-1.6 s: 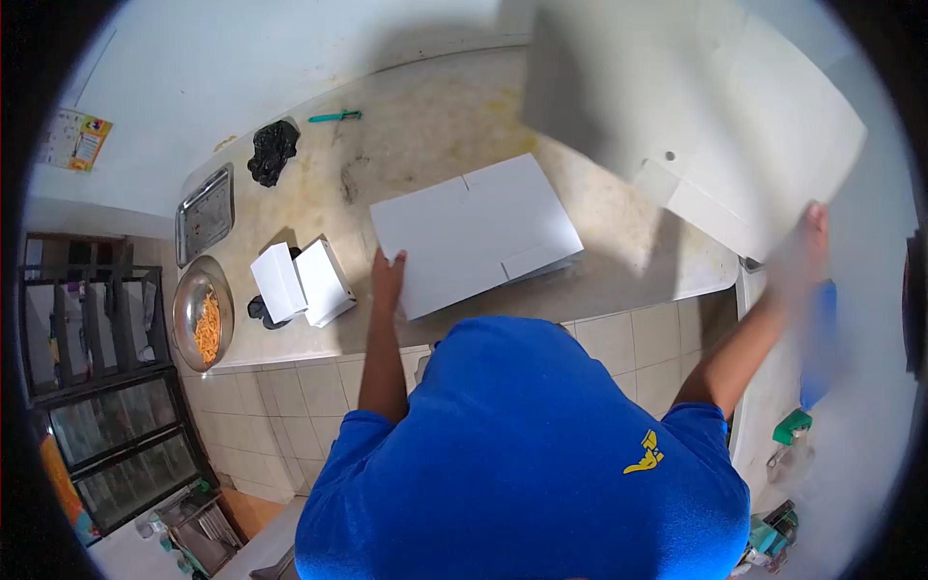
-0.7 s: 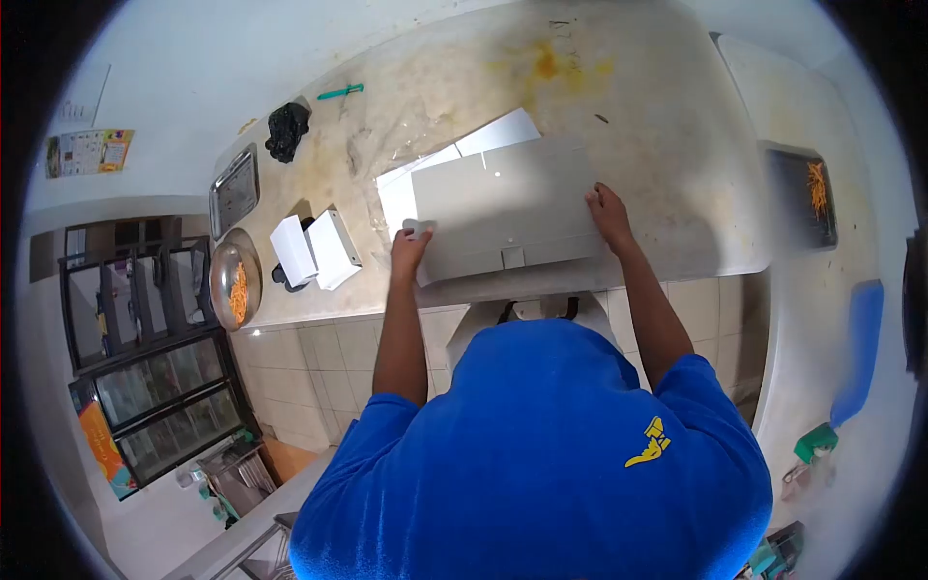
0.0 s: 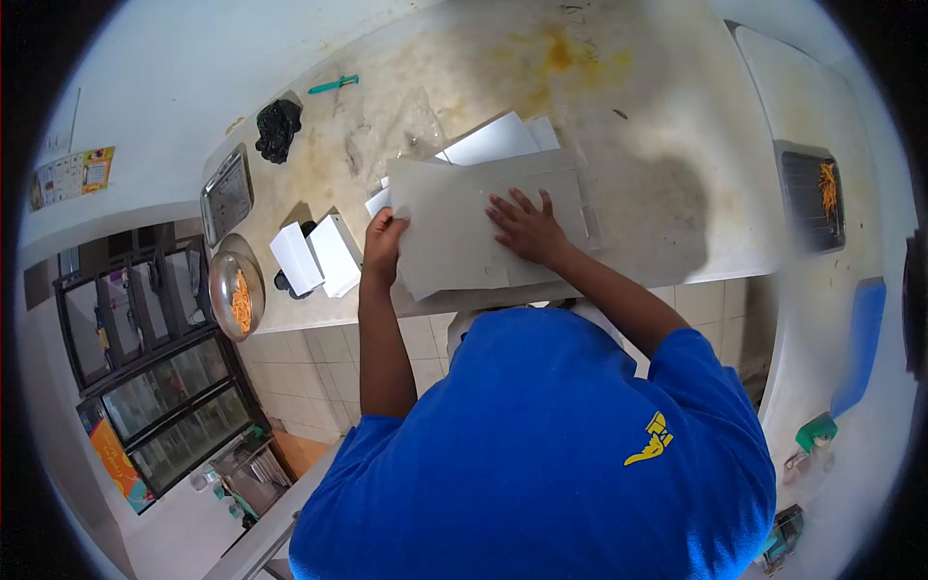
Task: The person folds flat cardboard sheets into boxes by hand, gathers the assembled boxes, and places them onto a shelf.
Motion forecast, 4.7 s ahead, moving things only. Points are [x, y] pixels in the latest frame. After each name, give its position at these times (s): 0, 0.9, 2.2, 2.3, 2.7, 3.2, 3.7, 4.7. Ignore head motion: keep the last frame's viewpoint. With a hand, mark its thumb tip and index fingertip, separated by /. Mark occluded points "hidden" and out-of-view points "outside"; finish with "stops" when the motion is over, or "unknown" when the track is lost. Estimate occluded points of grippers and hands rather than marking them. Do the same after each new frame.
white and grey cardboard box blank: [490, 225] [517, 219] [481, 220] [477, 219] [524, 206] [536, 207] [556, 202] [495, 204]
left hand: [407, 219]/[412, 215] [525, 238]/[503, 198] [440, 215]/[460, 208] [441, 212]/[464, 208] [473, 219]/[492, 210] [523, 230]/[491, 194] [533, 222]/[505, 186] [452, 193]/[474, 190]
right hand: [501, 238]/[491, 210] [572, 237]/[572, 219] [521, 269]/[508, 234] [519, 271]/[503, 235] unknown

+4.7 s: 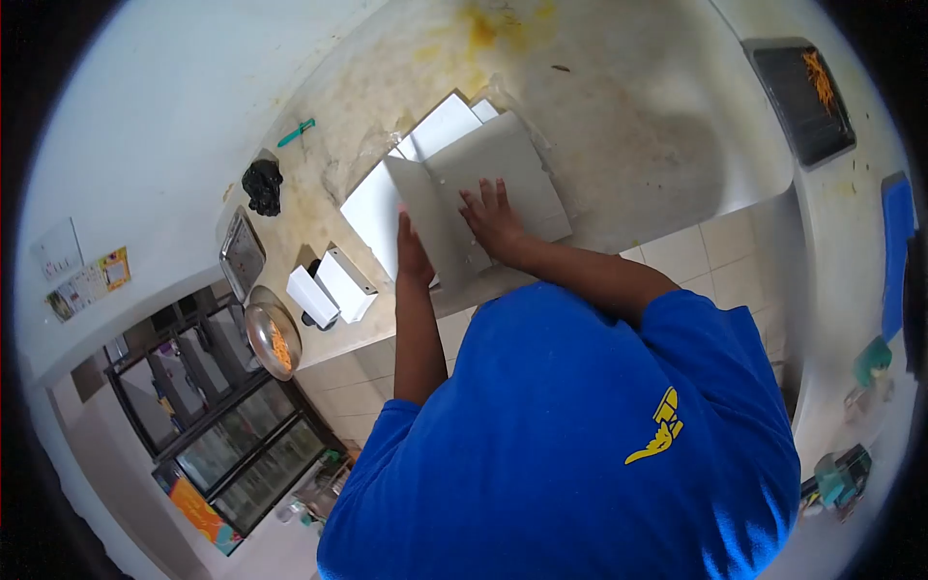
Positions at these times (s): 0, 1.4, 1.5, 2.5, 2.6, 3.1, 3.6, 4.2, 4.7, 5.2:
white and grey cardboard box blank: [457, 203] [507, 184] [510, 183] [461, 208] [455, 213] [459, 215] [437, 224] [421, 225] [408, 234] [455, 214]
left hand: [405, 209]/[432, 196] [492, 217]/[475, 190] [499, 219]/[479, 191] [422, 211]/[434, 197] [394, 246]/[404, 234] [463, 250]/[442, 211] [440, 260]/[425, 220] [431, 255]/[430, 221] [383, 246]/[407, 230] [470, 251]/[452, 206]
right hand: [478, 233]/[463, 205] [502, 218]/[486, 195] [509, 211]/[497, 185] [463, 265]/[441, 229] [464, 263]/[441, 236] [537, 207]/[560, 181] [478, 223]/[498, 212] [434, 223]/[435, 206] [425, 244]/[429, 212] [518, 168]/[502, 160]

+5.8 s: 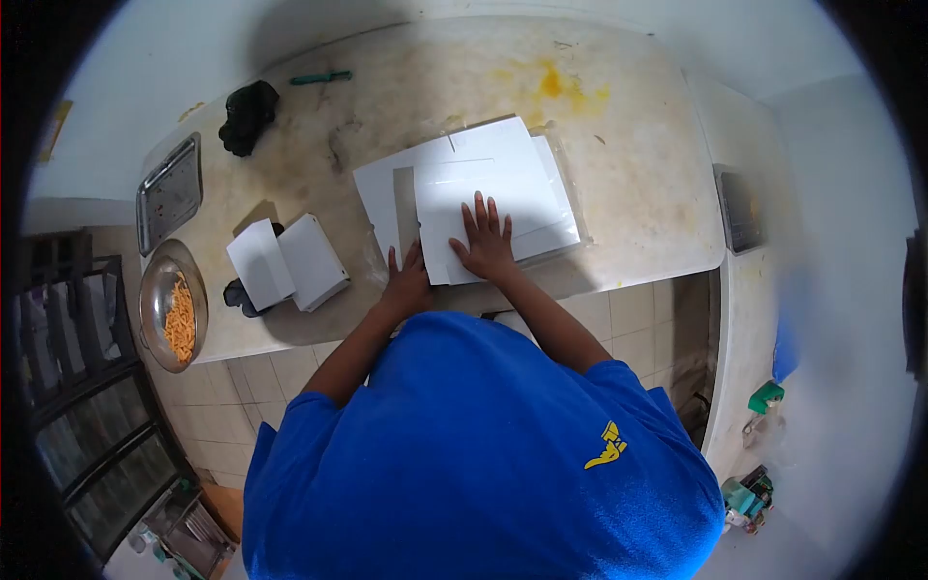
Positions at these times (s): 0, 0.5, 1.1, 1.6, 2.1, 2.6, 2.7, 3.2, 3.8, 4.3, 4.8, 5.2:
white and grey cardboard box blank: [452, 222] [488, 220] [494, 217] [492, 186] [567, 140] [584, 191] [601, 214] [616, 223] [553, 279] [520, 202] [486, 225] [487, 224]
left hand: [438, 286]/[442, 250] [515, 274]/[529, 232] [478, 289]/[469, 272] [384, 275]/[363, 280] [486, 164]/[496, 136] [501, 172]/[552, 163] [517, 176]/[574, 172] [551, 194]/[597, 179] [516, 265]/[496, 265] [465, 231]/[483, 214] [468, 251]/[458, 220] [457, 227]/[420, 203]
right hand: [454, 240]/[468, 205] [575, 216]/[577, 206] [575, 218]/[571, 204] [612, 181]/[605, 162] [649, 28]/outside [558, 238]/[577, 154] [573, 236]/[590, 160] [625, 231]/[638, 177] [585, 264]/[590, 256] [567, 228]/[550, 209] [521, 238]/[518, 217] [514, 198]/[522, 169]

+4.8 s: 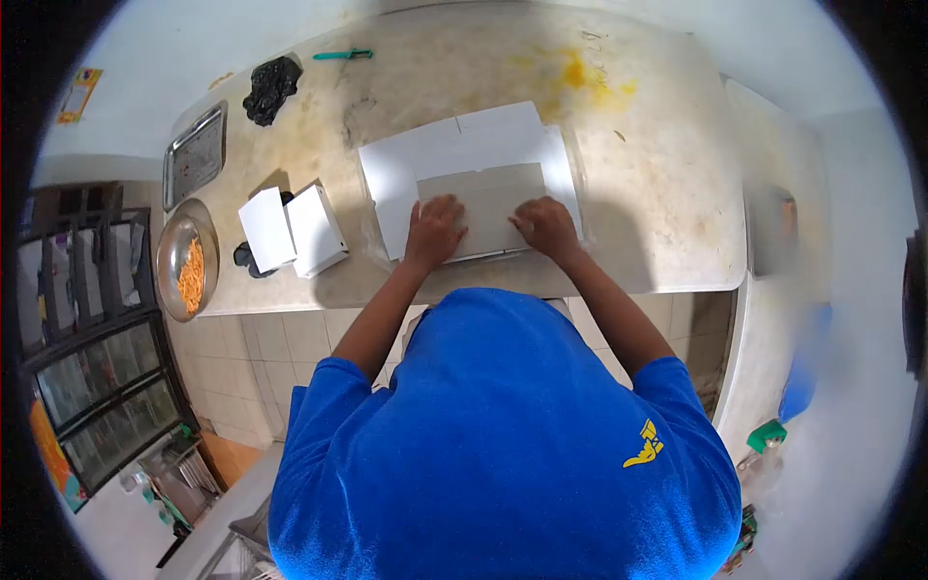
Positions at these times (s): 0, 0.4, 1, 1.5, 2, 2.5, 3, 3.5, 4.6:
white and grey cardboard box blank: [484, 212] [485, 211] [484, 212] [497, 211] [495, 210] [488, 215] [484, 214] [481, 222] [484, 240]
left hand: [464, 236]/[457, 204] [454, 210]/[420, 183] [445, 194]/[422, 178] [459, 203]/[453, 188] [458, 207]/[453, 188] [458, 210]/[454, 187] [456, 200]/[449, 180] [439, 199]/[444, 179] [452, 232]/[455, 209]
right hand: [519, 228]/[518, 206] [517, 187]/[528, 158] [529, 178]/[554, 151] [534, 181]/[547, 166] [530, 181]/[537, 167] [518, 194]/[530, 177] [502, 190]/[515, 166] [522, 199]/[508, 173] [512, 233]/[506, 209]

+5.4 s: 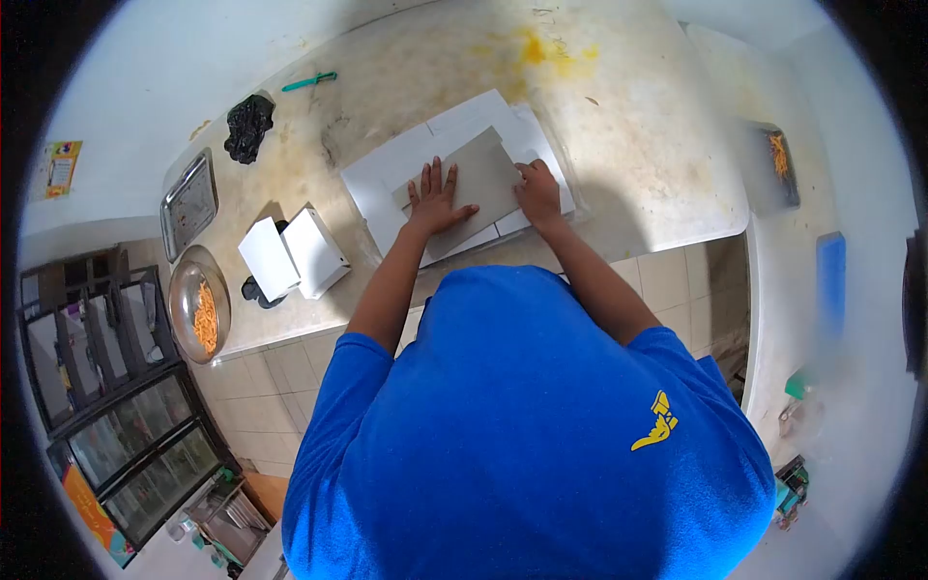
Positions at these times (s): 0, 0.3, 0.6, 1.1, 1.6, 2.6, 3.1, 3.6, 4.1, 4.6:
white and grey cardboard box blank: [464, 191] [460, 194] [449, 202] [459, 195] [464, 186] [466, 215] [475, 216] [476, 213] [477, 215] [480, 226]
left hand: [478, 211]/[452, 166] [478, 207]/[453, 165] [407, 213]/[390, 199] [443, 230]/[407, 218] [475, 217]/[438, 201] [427, 228]/[420, 226] [424, 204]/[427, 208] [423, 207]/[430, 216] [429, 216]/[433, 226] [436, 229]/[440, 231]
right hand: [516, 189]/[517, 164] [487, 214]/[494, 179] [486, 215]/[490, 182] [500, 193]/[479, 180] [481, 201]/[469, 193] [421, 183]/[424, 175] [434, 210]/[440, 207] [435, 211]/[439, 211] [434, 211]/[440, 213] [441, 224]/[447, 230]

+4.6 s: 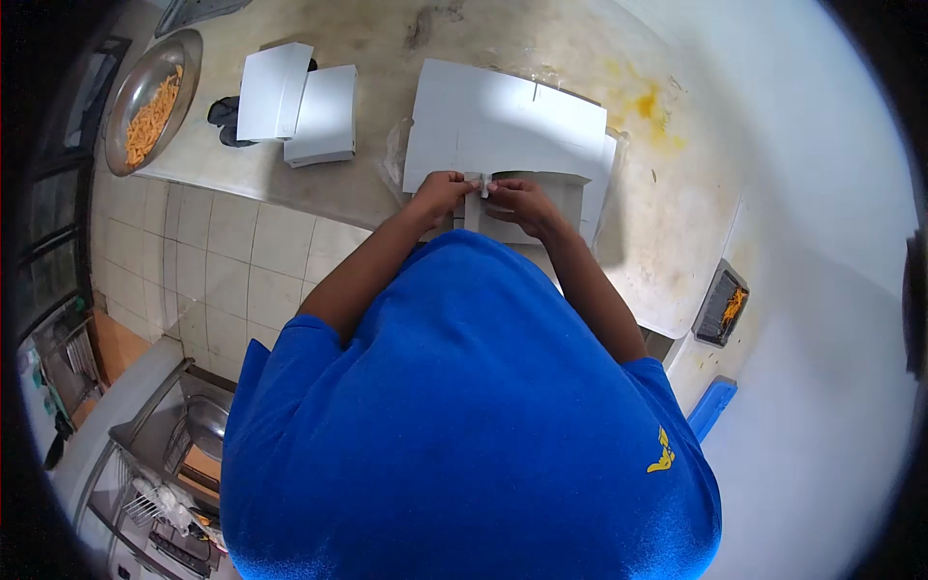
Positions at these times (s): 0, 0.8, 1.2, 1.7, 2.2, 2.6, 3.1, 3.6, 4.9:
white and grey cardboard box blank: [522, 212] [524, 211] [525, 216] [517, 218] [526, 221] [541, 232] [528, 232] [531, 232] [536, 228]
left hand: [479, 184]/[478, 187] [475, 184]/[466, 185] [480, 191]/[464, 187] [480, 190]/[464, 193] [476, 193]/[460, 195] [564, 213]/[558, 198] [582, 199]/[561, 202] [589, 203]/[574, 197] [563, 211]/[553, 210]
right hand: [491, 185]/[488, 192] [486, 184]/[482, 187] [481, 186]/[475, 189] [479, 192]/[473, 191] [571, 210]/[590, 195] [575, 213]/[601, 194] [561, 224]/[575, 213] [560, 222]/[562, 212] [565, 216]/[559, 198]

